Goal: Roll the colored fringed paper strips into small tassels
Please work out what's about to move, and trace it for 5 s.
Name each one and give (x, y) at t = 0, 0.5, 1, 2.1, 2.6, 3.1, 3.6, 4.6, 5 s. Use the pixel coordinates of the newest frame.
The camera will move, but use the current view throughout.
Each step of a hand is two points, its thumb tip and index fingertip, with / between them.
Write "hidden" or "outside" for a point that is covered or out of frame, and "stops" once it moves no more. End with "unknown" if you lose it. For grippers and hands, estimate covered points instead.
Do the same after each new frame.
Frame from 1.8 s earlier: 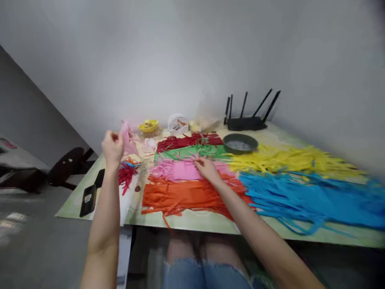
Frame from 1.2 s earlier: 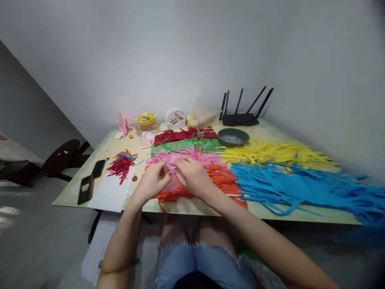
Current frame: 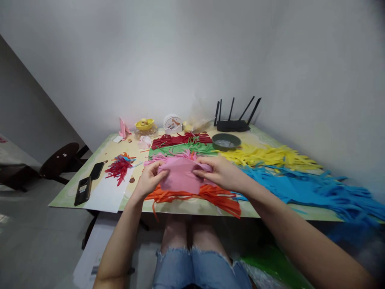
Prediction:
left hand: (170, 171)/(167, 173) (163, 181)/(168, 185) (171, 177)/(164, 181) (182, 181)/(178, 180) (177, 178)/(174, 169) (175, 169)/(168, 173) (176, 174)/(166, 174) (165, 178)/(167, 186) (171, 186)/(175, 184)
right hand: (193, 172)/(199, 176) (210, 178)/(200, 182) (195, 170)/(189, 174) (196, 170)/(202, 174) (195, 166)/(200, 171) (194, 168)/(201, 171) (194, 167)/(202, 173) (203, 177)/(201, 180) (198, 176)/(193, 166)

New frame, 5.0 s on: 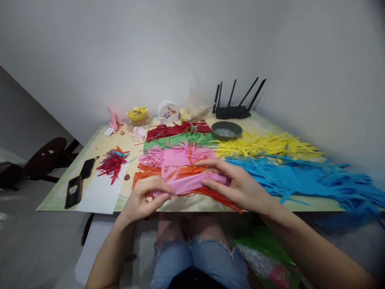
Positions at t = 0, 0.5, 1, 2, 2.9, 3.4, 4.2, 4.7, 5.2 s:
pink fringed paper sheet: (186, 184) (186, 184) (186, 186) (185, 190) (188, 198) (189, 197) (185, 169) (188, 171) (190, 173)
left hand: (170, 195)/(174, 191) (171, 185)/(167, 190) (165, 190)/(171, 194) (170, 190)/(175, 187) (184, 199)/(188, 204) (177, 199)/(187, 194) (169, 163)/(171, 162) unknown
right hand: (202, 181)/(195, 167) (200, 182)/(204, 188) (204, 187)/(200, 191) (201, 191)/(195, 189) (205, 204)/(193, 209) (187, 194)/(186, 202) (190, 157)/(184, 155) (218, 127)/(222, 125) (221, 122)/(222, 122)

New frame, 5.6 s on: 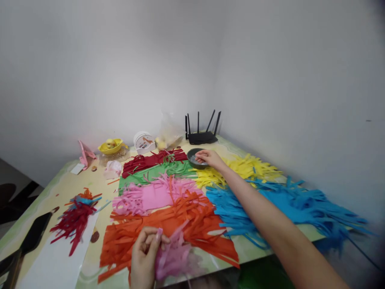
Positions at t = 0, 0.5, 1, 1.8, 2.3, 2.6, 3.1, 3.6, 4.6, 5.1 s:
pink fringed paper sheet: (172, 255) (172, 264) (172, 259) (171, 251) (171, 248) (172, 247) (169, 242) (166, 265) outside outside
small clear plastic ring: hidden hidden hidden hidden hidden (201, 156) (183, 174) (167, 242) (160, 279) (161, 287)
left hand: (161, 234)/(159, 236) (159, 243)/(158, 246) (161, 237)/(161, 242) (160, 233)/(159, 239) (160, 232)/(159, 237) (161, 231)/(160, 238) (162, 221)/(162, 224) (163, 246)/(167, 245) (154, 282)/(157, 284) (159, 288)/outside
right hand: (196, 155)/(195, 156) (199, 155)/(200, 153) (198, 159)/(199, 156) (198, 157)/(199, 156) (199, 156)/(200, 155) (199, 156)/(200, 155) (181, 174)/(182, 174) (167, 245)/(168, 237) (164, 284)/(164, 268) outside

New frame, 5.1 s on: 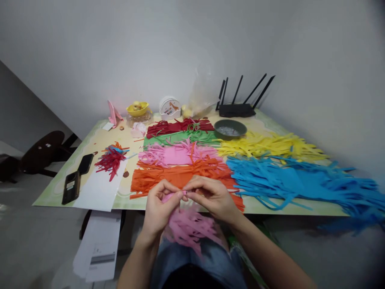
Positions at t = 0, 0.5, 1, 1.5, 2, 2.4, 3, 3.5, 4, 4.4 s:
pink fringed paper sheet: (186, 215) (184, 206) (184, 209) (184, 210) (184, 212) (184, 205) (185, 203) (186, 201) (182, 202) (179, 201)
small clear plastic ring: (185, 193) (185, 190) (185, 191) (184, 191) (183, 190) (183, 188) (184, 184) (187, 179) (182, 181) (181, 184)
left hand: (184, 192)/(179, 196) (183, 192)/(182, 193) (181, 193)/(183, 195) (184, 192)/(182, 193) (183, 192)/(181, 190) (183, 189)/(181, 189) (183, 184)/(181, 187) (184, 181)/(181, 183) (181, 182)/(179, 183) (180, 186)/(178, 183)
right hand: (186, 195)/(184, 194) (186, 190)/(184, 188) (186, 194)/(182, 190) (184, 192)/(185, 191) (185, 191)/(182, 190) (184, 189)/(184, 187) (185, 186)/(184, 185) (188, 182)/(187, 178) (198, 175)/(198, 174) (182, 183)/(182, 187)

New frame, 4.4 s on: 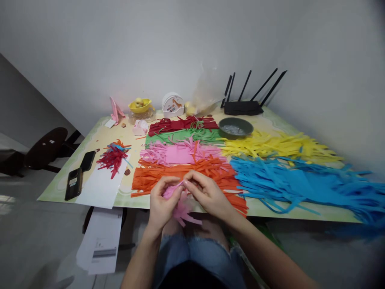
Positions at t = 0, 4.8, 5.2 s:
yellow fringed paper sheet: hidden (297, 134) (285, 132)
left hand: (182, 187)/(179, 184) (295, 139)/(291, 137) (290, 136)/(282, 137)

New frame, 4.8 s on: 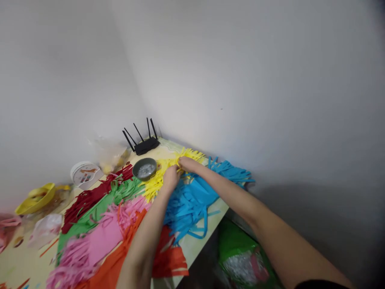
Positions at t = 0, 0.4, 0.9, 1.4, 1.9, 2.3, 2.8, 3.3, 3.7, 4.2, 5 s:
yellow fringed paper sheet: (178, 167) (175, 166) (168, 168) (113, 165) (74, 283) outside outside outside outside outside outside
left hand: (179, 172)/(177, 170) (178, 168)/(176, 170) (163, 161)/(164, 162) (86, 160)/(88, 161) (63, 283)/(66, 285) outside outside outside outside outside outside

